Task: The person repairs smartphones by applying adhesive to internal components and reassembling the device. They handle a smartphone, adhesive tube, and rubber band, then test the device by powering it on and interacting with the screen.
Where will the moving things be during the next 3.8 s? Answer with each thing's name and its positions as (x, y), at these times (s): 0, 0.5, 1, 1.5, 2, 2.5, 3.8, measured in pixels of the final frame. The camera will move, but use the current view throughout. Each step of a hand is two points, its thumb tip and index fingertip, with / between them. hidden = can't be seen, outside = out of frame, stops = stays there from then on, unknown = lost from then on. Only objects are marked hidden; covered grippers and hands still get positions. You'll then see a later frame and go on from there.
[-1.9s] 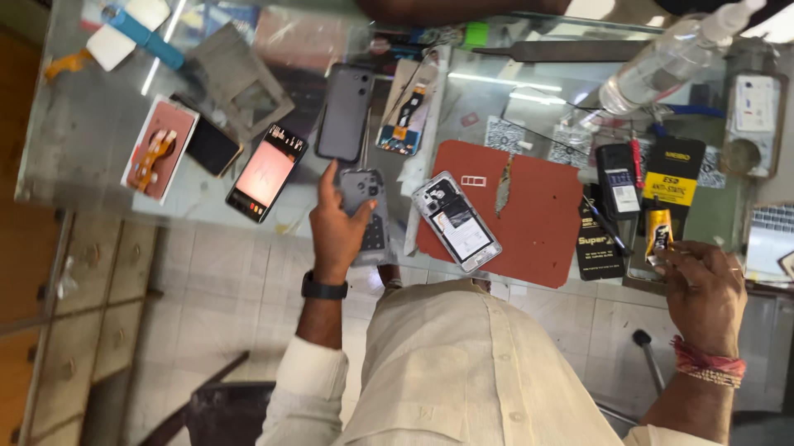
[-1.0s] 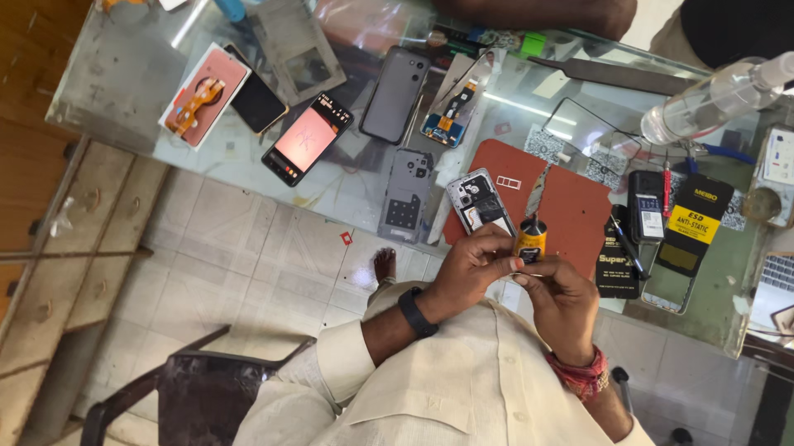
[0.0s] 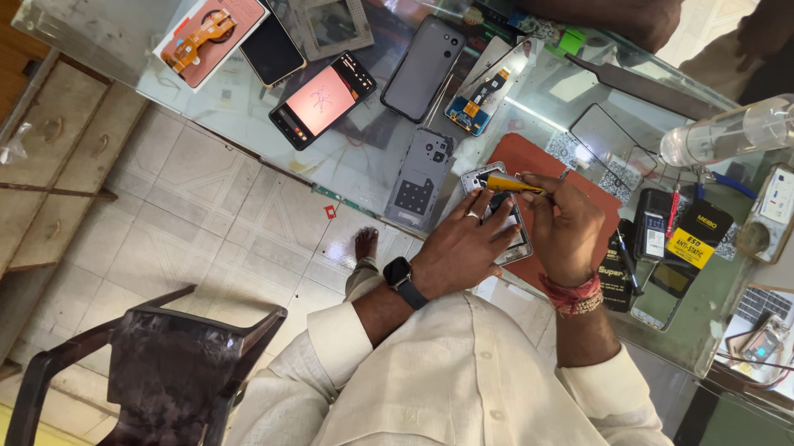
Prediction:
yellow adhesive tube: (509, 185) (491, 189) (490, 189) (488, 193) (492, 187) (501, 179) (521, 192)
left hand: (497, 274)/(513, 229) (508, 280)/(519, 240) (510, 273)/(521, 239) (509, 259)/(516, 236) (509, 274)/(519, 240) (508, 275)/(521, 234) (504, 281)/(507, 227)
right hand: (537, 189)/(531, 176) (520, 194)/(512, 188) (520, 191)/(511, 187) (524, 201)/(508, 190) (527, 190)/(512, 183) (534, 182)/(522, 175) (542, 206)/(539, 193)

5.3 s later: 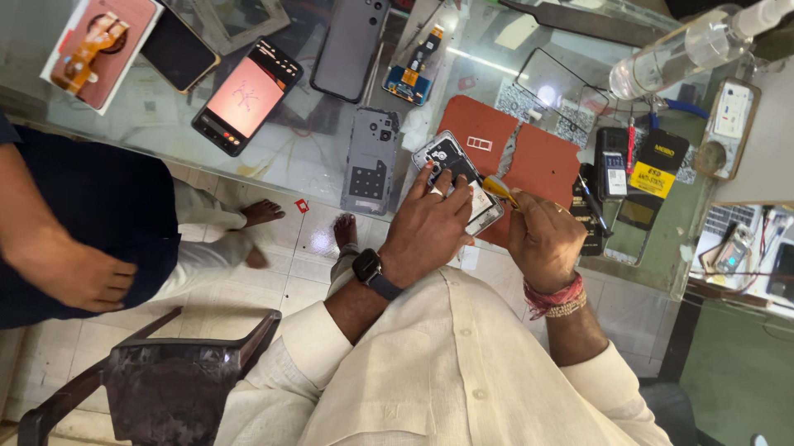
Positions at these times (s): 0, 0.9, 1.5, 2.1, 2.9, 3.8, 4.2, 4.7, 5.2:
yellow adhesive tube: (499, 190) (509, 214) (511, 233) (496, 251) (474, 267) (470, 223) (447, 181) (442, 180) (441, 186)
opened smartphone with exposed battery: (459, 183) (457, 185) (459, 185) (459, 187) (459, 190) (454, 171) stops
left hand: (469, 243)/(468, 192) (461, 239)/(461, 202) (445, 218)/(451, 209) (452, 239)/(452, 216) (453, 242)/(455, 219) (402, 182)/(409, 144) (405, 183)/(407, 145) (400, 183)/(404, 135) (400, 183)/(425, 130)
right hand: (521, 205)/(518, 190) (529, 230)/(526, 218) (528, 253)/(529, 242) (501, 274)/(505, 262) (479, 290)/(483, 280) (484, 235)/(490, 223) (464, 189)/(462, 179) (459, 189)/(459, 179) (467, 201)/(457, 187)

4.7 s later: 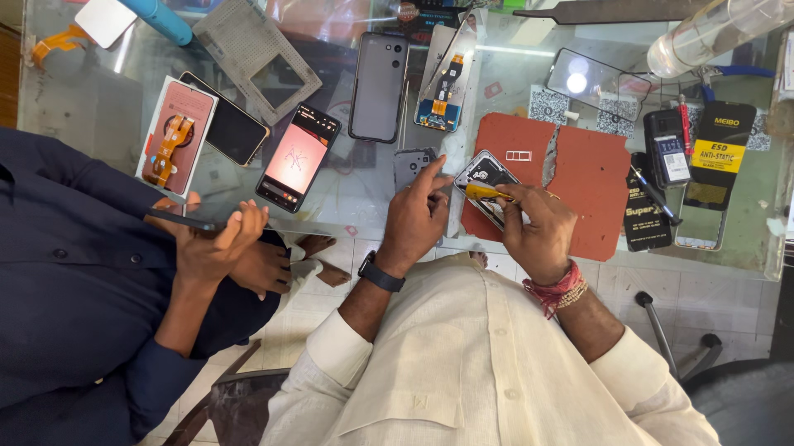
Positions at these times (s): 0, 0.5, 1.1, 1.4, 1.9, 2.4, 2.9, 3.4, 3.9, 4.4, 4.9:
yellow adhesive tube: (485, 192) (486, 198) (494, 208) (498, 212) (507, 223) (513, 233) (520, 240) (526, 249) (533, 257) (537, 260) (548, 255)
opened smartphone with exposed battery: (495, 187) (497, 189) (502, 194) (503, 195) stops
left hand: (443, 199)/(440, 154) (444, 201)/(460, 147) (451, 196)/(472, 151) (454, 199)/(474, 153) (454, 201)/(475, 157) (456, 198)/(478, 163) (472, 211)/(506, 175) (479, 217)/(507, 185) (487, 222)/(510, 182) (481, 225)/(507, 185) (480, 223)/(504, 186)
right hand: (504, 197)/(502, 188) (514, 208)/(502, 197) (521, 220)/(512, 208) (526, 222)/(516, 211) (535, 234)/(525, 223) (537, 242)/(533, 233) (549, 254)/(541, 242) (552, 263)/(547, 253) (557, 274)/(554, 260) (560, 274)/(557, 266) (573, 260)/(568, 254)

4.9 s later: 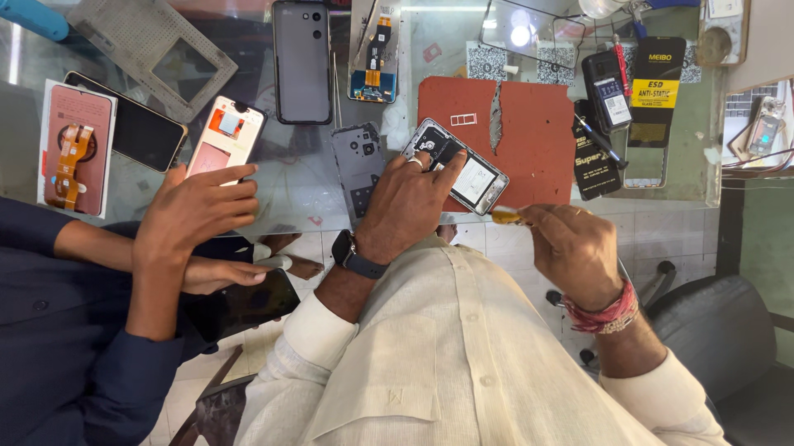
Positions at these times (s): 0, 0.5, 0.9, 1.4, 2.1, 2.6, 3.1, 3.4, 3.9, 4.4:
yellow adhesive tube: (509, 216) (515, 209) (519, 202) (527, 190) (534, 177) (436, 205) (359, 203) (376, 200) (398, 187) (402, 178)
opened smartphone with exposed battery: (458, 167) (457, 167) (457, 166) (456, 166) (455, 166) (441, 155) stops
small white tube cap: (511, 68) (511, 68) (511, 68) (511, 68) (511, 68) (511, 68) (511, 68) (475, 107) (414, 172) (413, 164)
left hand: (439, 194)/(456, 152) (446, 197)/(458, 149) (439, 190)/(455, 153) (433, 190)/(454, 152) (427, 185)/(450, 149) (453, 228)/(448, 180) (378, 213)/(370, 187) (407, 191)/(389, 202) (425, 175)/(411, 187) (426, 168)/(422, 160)
right hand: (532, 217)/(527, 212) (542, 210)/(532, 202) (547, 205)/(535, 199) (553, 190)/(546, 186) (558, 182)/(552, 178) (457, 199)/(442, 186) (508, 85)/(503, 82) (503, 62)/(502, 56) (419, 163)/(416, 153) (420, 160)/(416, 147)

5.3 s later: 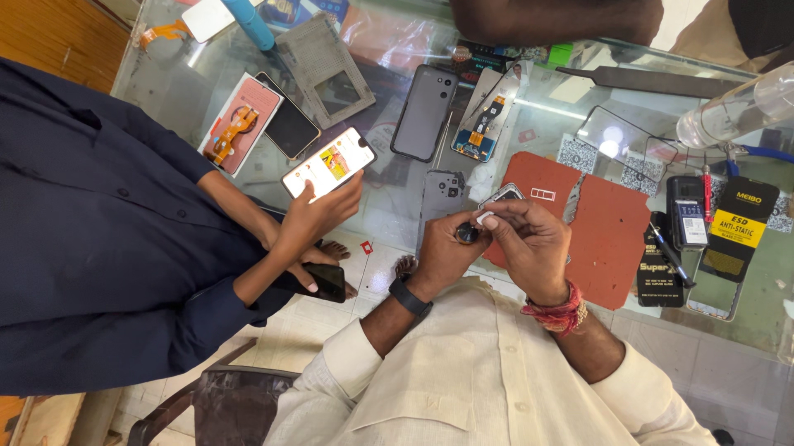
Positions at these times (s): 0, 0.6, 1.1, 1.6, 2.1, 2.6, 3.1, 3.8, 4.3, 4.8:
yellow adhesive tube: (468, 232) (470, 233) (467, 234) (461, 239) (397, 179) (382, 189) stops
white phone back cover with grey inside: (443, 197) (443, 197) (443, 197) (443, 197) (443, 208) (513, 223) (524, 262) (526, 234) stops
left hand: (490, 233)/(491, 215) (494, 233)/(493, 216) (489, 229)/(475, 234) (472, 229)/(459, 231) (407, 197)/(390, 164) (448, 223)/(451, 199) (482, 235)/(482, 239) (484, 202)/(486, 196) (490, 211)/(489, 197) (495, 221)/(505, 197)
right hand: (490, 219)/(490, 206) (492, 220)/(492, 207) (489, 223)/(494, 214) (461, 229)/(487, 238) (441, 267)/(433, 247) (564, 254)/(570, 251) (516, 307)/(552, 271) (520, 274)/(538, 249) (516, 275)/(533, 249) (514, 277)/(532, 250)

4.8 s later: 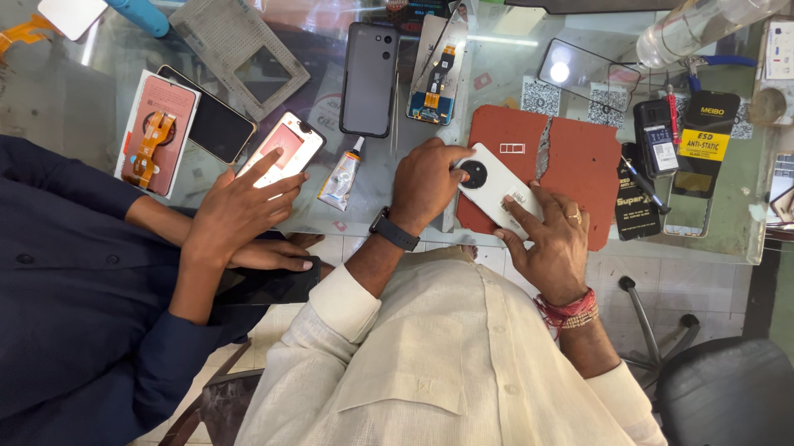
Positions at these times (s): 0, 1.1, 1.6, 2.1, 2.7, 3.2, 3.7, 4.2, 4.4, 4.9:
white phone back cover with grey inside: (499, 191) (472, 187) (475, 186) (469, 181) (476, 180) (483, 173) (498, 187) (496, 194) (494, 196) (484, 192)
left hand: (465, 178)/(471, 152) (437, 176)/(460, 145) (439, 181)/(460, 149) (441, 178)/(462, 149) (439, 163)/(468, 138) (451, 168)/(467, 150) (460, 183)/(487, 152) (466, 168)/(474, 159) (464, 168)/(464, 164) (447, 168)/(467, 155)
right hand: (493, 232)/(506, 201) (469, 223)/(507, 177) (472, 219)/(505, 174) (462, 205)/(490, 170) (457, 192)/(455, 164) (467, 193)/(470, 167) (483, 215)/(520, 176) (507, 245)/(557, 205) (507, 246)/(542, 209) (515, 213)/(521, 194)

